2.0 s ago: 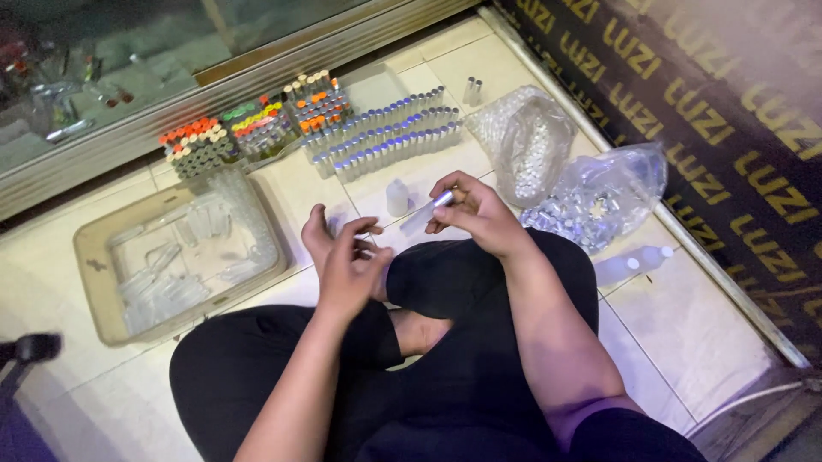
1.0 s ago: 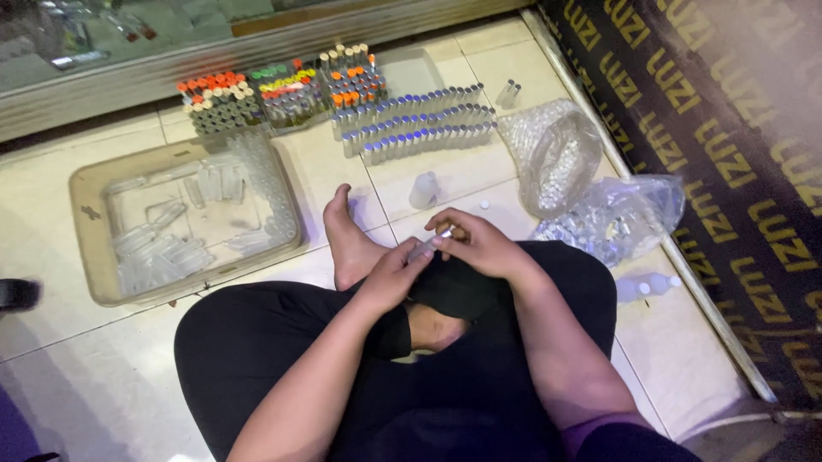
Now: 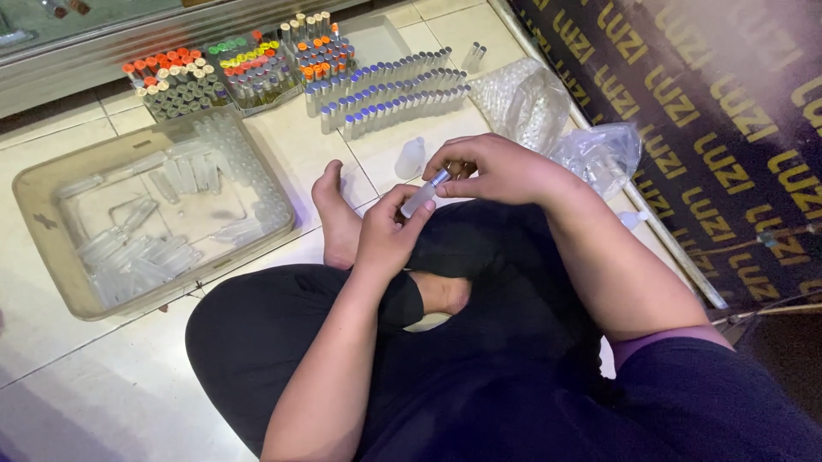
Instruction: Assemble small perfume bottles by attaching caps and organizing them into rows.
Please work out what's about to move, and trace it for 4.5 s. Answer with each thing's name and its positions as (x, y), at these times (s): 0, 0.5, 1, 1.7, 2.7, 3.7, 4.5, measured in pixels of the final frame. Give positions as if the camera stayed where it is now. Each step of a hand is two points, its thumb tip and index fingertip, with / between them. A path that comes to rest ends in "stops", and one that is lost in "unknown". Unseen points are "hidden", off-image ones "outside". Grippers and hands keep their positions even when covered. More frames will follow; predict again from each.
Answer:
frosted perfume vial with silver cap: (425, 194) (422, 202) (412, 193) (417, 189) (388, 151) (341, 139) (342, 133)
left hand: (429, 203)/(428, 198) (426, 212)/(423, 199) (416, 203)/(409, 190) (423, 195)/(417, 185) (389, 181)/(364, 167) (355, 170)/(345, 174) (367, 172)/(358, 176)
right hand: (436, 196)/(431, 176) (430, 189)/(447, 193) (420, 189)/(426, 184) (428, 185)/(430, 179) (390, 147)/(388, 142) (347, 136)/(339, 129) (406, 144)/(395, 139)

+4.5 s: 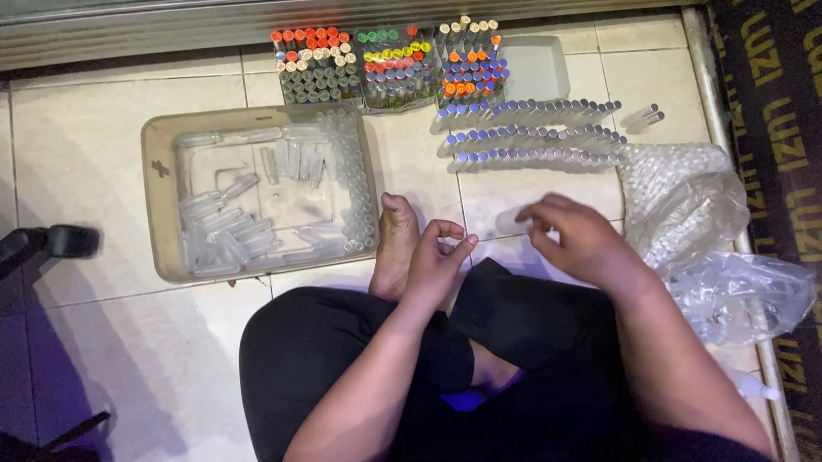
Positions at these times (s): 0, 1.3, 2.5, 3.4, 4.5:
uncapped frosted glass vial: hidden (302, 193) (299, 163) (445, 210) (474, 225)
left hand: (472, 236)/(460, 233) (318, 199)/(295, 186) (317, 184)/(292, 166) (458, 209)/(458, 211) (494, 219)/(483, 228)
right hand: (531, 234)/(520, 221) (494, 303)/(486, 292) (504, 280)/(499, 273) (510, 237)/(518, 207) (511, 224)/(517, 180)

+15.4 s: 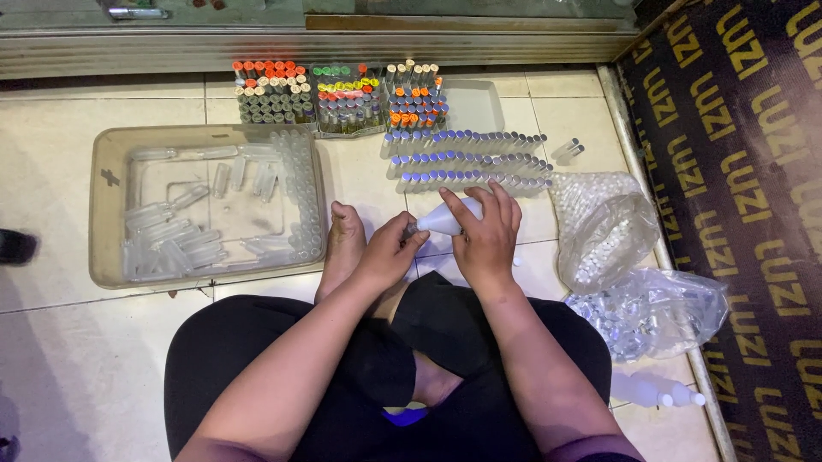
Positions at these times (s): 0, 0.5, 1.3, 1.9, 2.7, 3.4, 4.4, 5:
uncapped frosted glass vial: (410, 231) (409, 230) (408, 228) (382, 215) (372, 201) (367, 205) (383, 232) (418, 226)
translucent plastic squeeze bottle: (447, 217) (446, 217) (445, 222) (481, 201) (456, 222) stops
left hand: (426, 232)/(415, 236) (426, 232)/(415, 235) (427, 228)/(417, 233) (399, 207)/(396, 217) (395, 200)/(391, 200) (385, 195)/(389, 194) (398, 229)/(396, 234) (439, 225)/(428, 234)
right hand: (462, 226)/(442, 192) (462, 224)/(442, 192) (431, 237)/(440, 195) (467, 216)/(477, 198) (447, 236)/(460, 207) (482, 266)/(492, 262) (547, 354)/(554, 361) (594, 261)/(599, 249)

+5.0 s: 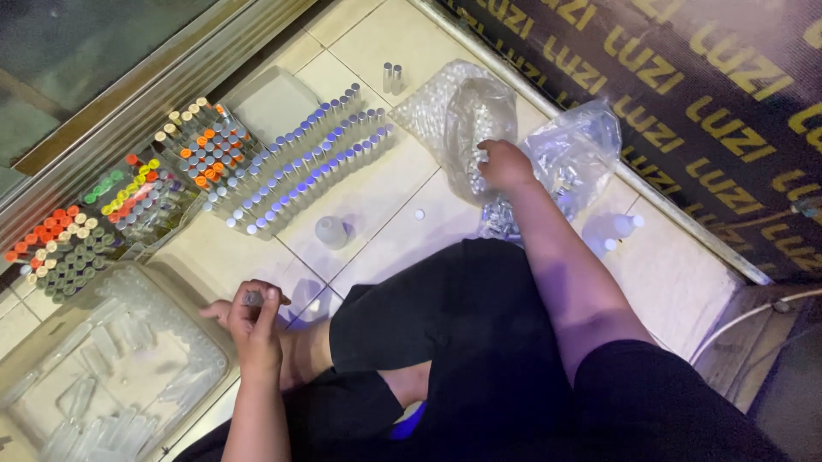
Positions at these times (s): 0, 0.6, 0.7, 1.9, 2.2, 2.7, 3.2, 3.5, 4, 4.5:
uncapped frosted glass vial: (253, 302) (251, 297) (251, 297) (260, 295) (269, 290) (288, 293) (298, 311) (298, 309) (299, 304) (306, 298)
small white roller plug: hidden (488, 159) (488, 158) (277, 260) (264, 273) (282, 285) hidden hidden hidden hidden
left hand: (273, 284)/(274, 297) (270, 285)/(270, 294) (271, 286)/(269, 294) (274, 283)/(275, 285) (280, 281)/(284, 280) (300, 286)/(300, 288) (306, 303)/(307, 306) (296, 302)/(306, 304) (312, 298)/(309, 303) (313, 297)/(309, 296)
right hand: (480, 164)/(479, 148) (480, 161)/(478, 140) (480, 159)/(479, 139) (275, 265)/(250, 245) (266, 278)/(255, 268) (288, 287)/(287, 281) (292, 311)/(299, 305) (292, 303)/(302, 297) (307, 298)/(309, 297) (291, 288)/(315, 290)

